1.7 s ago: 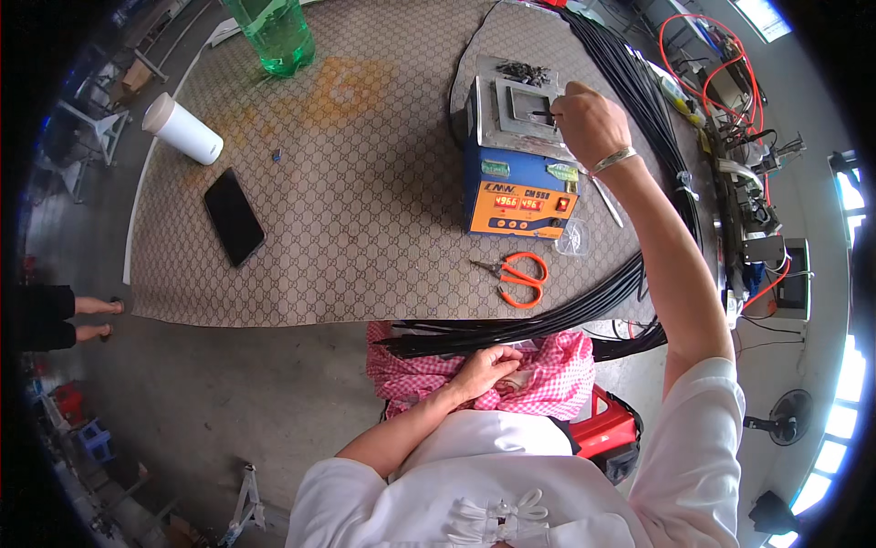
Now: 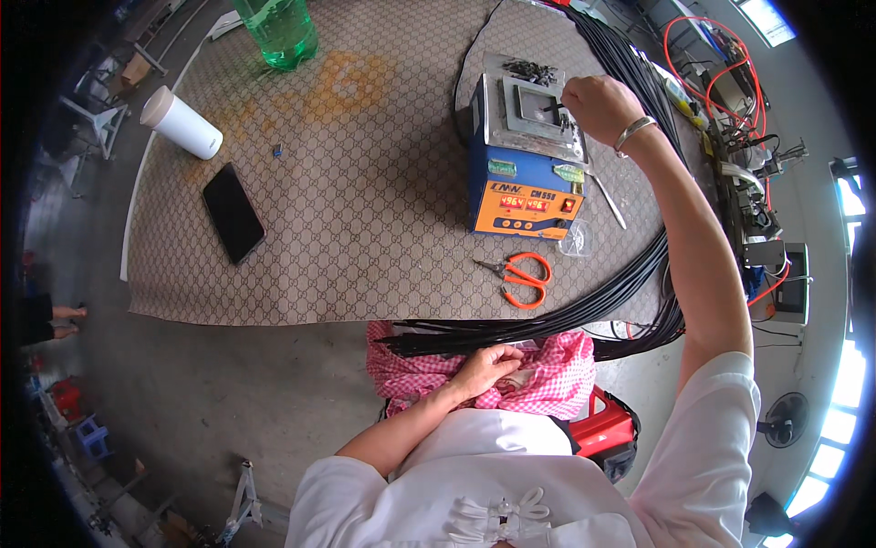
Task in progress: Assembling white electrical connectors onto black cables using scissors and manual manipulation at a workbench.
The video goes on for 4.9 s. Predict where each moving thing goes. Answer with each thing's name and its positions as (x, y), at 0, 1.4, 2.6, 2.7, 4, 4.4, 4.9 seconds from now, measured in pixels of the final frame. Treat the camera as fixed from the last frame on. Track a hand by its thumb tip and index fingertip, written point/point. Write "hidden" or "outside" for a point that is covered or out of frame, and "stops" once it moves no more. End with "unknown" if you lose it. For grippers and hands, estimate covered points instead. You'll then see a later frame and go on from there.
single black cable: (558, 107) (576, 139) (559, 113) (557, 113) (585, 184) (570, 256) (536, 289)
left hand: (517, 364)/(522, 357) (516, 367)/(517, 359) (522, 373)/(523, 364) (521, 373)/(522, 364) (527, 369)/(528, 358) (534, 349)/(532, 343) (492, 310)/(494, 296)
right hand: (571, 90)/(574, 101) (595, 138)/(581, 143) (576, 98)/(576, 106) (573, 97)/(573, 105) (595, 187)/(582, 193) (586, 260)/(573, 260) (541, 293)/(540, 295)

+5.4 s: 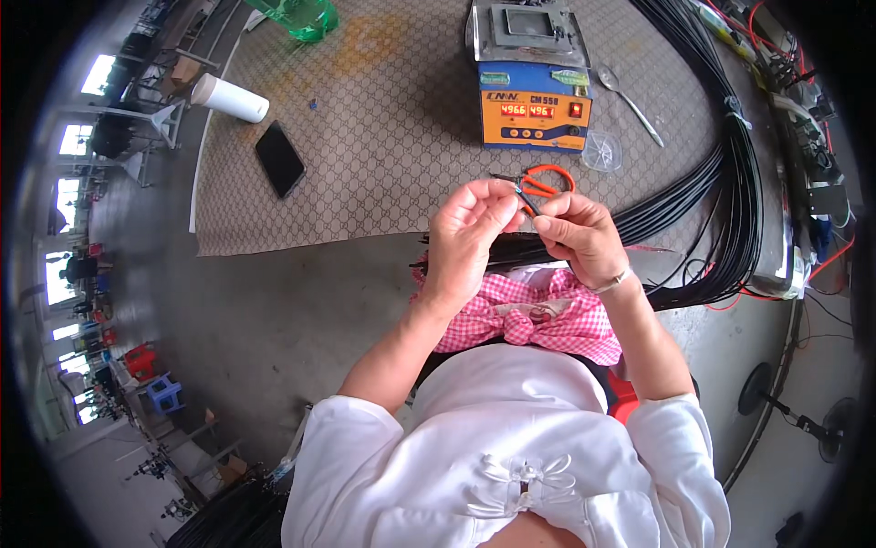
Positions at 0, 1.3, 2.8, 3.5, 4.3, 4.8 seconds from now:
single black cable: (530, 207) (528, 212) (563, 44) (561, 38) (559, 37) (549, 60)
left hand: (508, 199)/(512, 188) (500, 193)/(506, 189) (523, 231)/(529, 231) (521, 230)/(527, 232) (519, 231)/(526, 233) (511, 207)/(518, 206)
right hand: (543, 220)/(546, 218) (533, 223)/(538, 223) (578, 52)/(579, 47) (573, 37)/(574, 32) (571, 34)/(571, 33) (561, 70)/(558, 73)

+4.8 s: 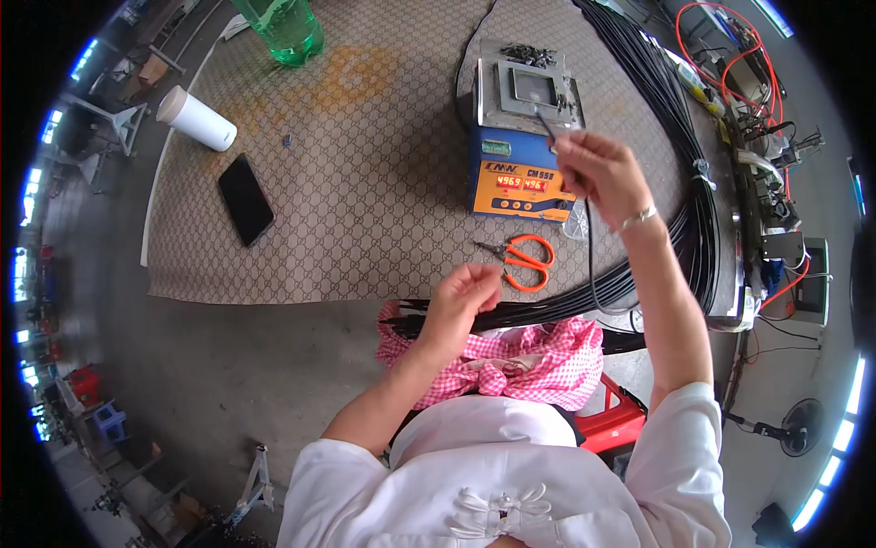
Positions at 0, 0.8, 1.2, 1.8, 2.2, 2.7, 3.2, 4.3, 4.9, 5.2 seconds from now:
orange-handled scissors: (519, 259) hidden hidden (513, 269) (524, 270) (524, 270) (524, 270) (512, 266) (523, 291) (517, 290)
single black cable: (549, 132) (507, 240) (503, 247) (483, 270) (484, 274) (482, 273) (484, 271) (486, 280) (480, 282) (478, 284)
left hand: (495, 277)/(500, 274) (492, 229)/(499, 213) (485, 233)/(491, 219) (463, 243)/(471, 230) (465, 244)/(469, 231) (462, 245)/(465, 239) (462, 248)/(464, 236) stops
right hand: (560, 144)/(555, 145) (514, 247)/(513, 242) (506, 256)/(506, 252) (519, 258)/(512, 238) (506, 247)/(503, 235) (500, 248)/(489, 228) (484, 280)/(490, 266) (524, 268)/(515, 244) (504, 284)/(496, 286) (491, 282)/(502, 299)

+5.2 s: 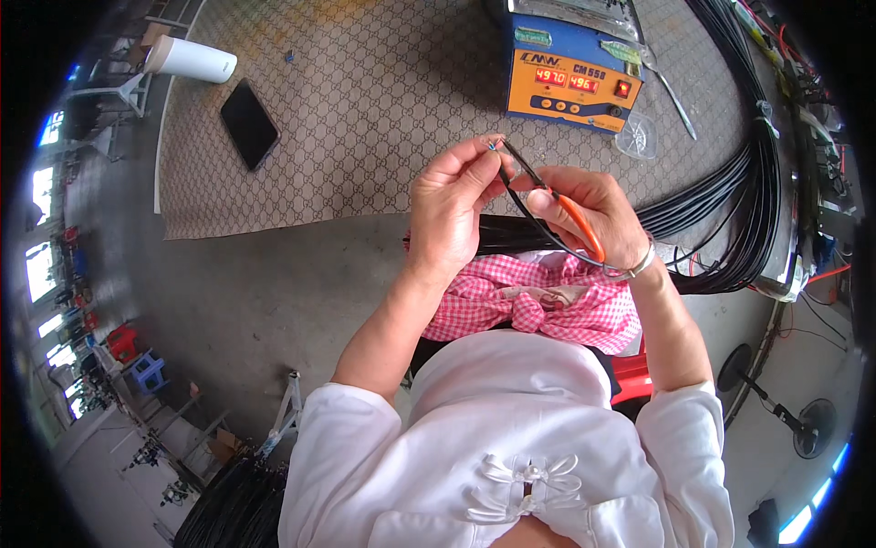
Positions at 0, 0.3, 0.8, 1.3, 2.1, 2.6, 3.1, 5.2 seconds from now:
orange-handled scissors: (564, 205) (564, 205) (564, 205) (561, 204) (544, 162) (563, 152) stops
single black cable: (515, 196) (515, 196) (515, 197) (512, 198) (514, 192) (529, 164) (526, 165) (535, 148)
left hand: (489, 156)/(499, 138) (491, 157)/(501, 138) (493, 157)/(499, 139) (492, 158)/(496, 142) (491, 155)/(492, 134) (494, 149)/(503, 128) (492, 144)/(499, 136) (490, 125)/(514, 126)

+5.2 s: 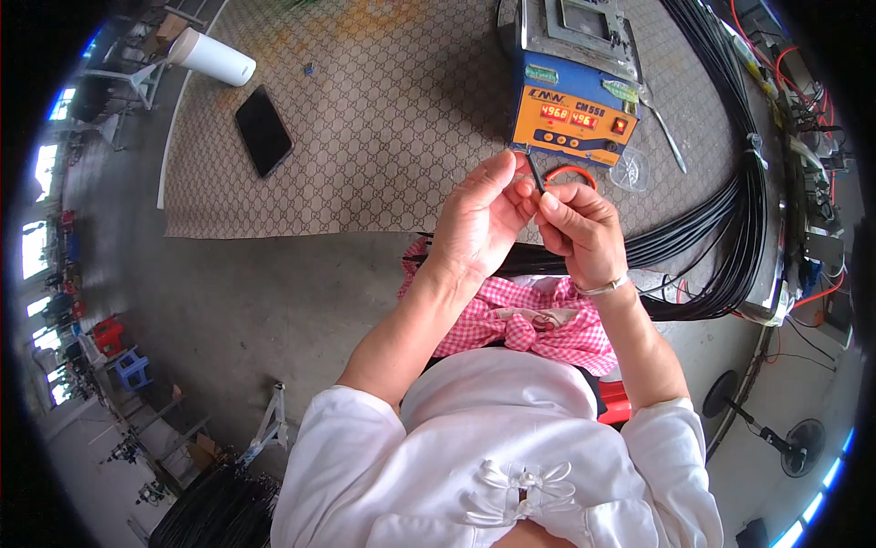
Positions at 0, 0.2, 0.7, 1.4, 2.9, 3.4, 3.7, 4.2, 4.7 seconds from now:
single black cable: (537, 178) (538, 177) (538, 176) (622, 76) (615, 38) (618, 48) (633, 79) (592, 149) (579, 169)
left hand: (497, 156)/(519, 157) (502, 155)/(519, 154) (505, 160)/(515, 153) (505, 186)/(508, 176) (499, 203)/(499, 191) (498, 201)/(498, 189) (507, 194)/(507, 181) (549, 152)/(557, 137) (551, 143)/(554, 135)
right hand: (551, 196)/(543, 200) (553, 194)/(543, 197) (552, 196)/(547, 195) (640, 101)/(636, 91) (633, 47)/(633, 39) (641, 61)/(635, 63) (657, 97)/(645, 98) (611, 171)/(605, 168) (593, 191)/(591, 189)

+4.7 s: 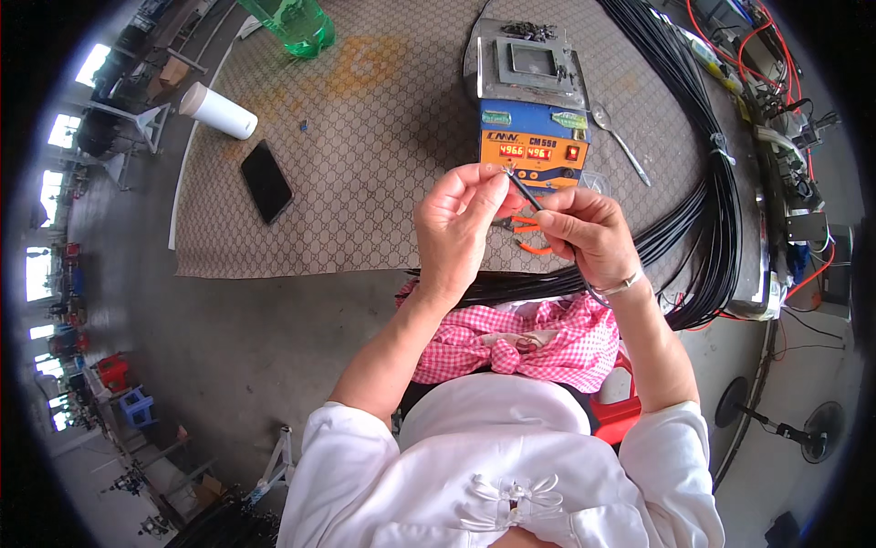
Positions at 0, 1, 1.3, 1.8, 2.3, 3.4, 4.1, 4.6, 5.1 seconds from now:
orange-handled scissors: (526, 229) (526, 229) (517, 225) (531, 244) (518, 263) (508, 283) (509, 281) stops
single black cable: (528, 196) (510, 238) (473, 271) (462, 280) (463, 283) (484, 323) stops
left hand: (499, 177)/(503, 170) (492, 203)/(500, 189) (467, 218)/(476, 205) (456, 227)/(462, 213) (461, 228)/(468, 215) (470, 257)/(466, 257) stops
right hand: (546, 214)/(544, 212) (524, 224)/(522, 226) (532, 226)/(517, 206) (527, 231)/(510, 230) (502, 252)/(492, 266) (495, 260)/(495, 286) (494, 257)/(494, 286) (495, 247)/(493, 283) (485, 243)/(495, 280)

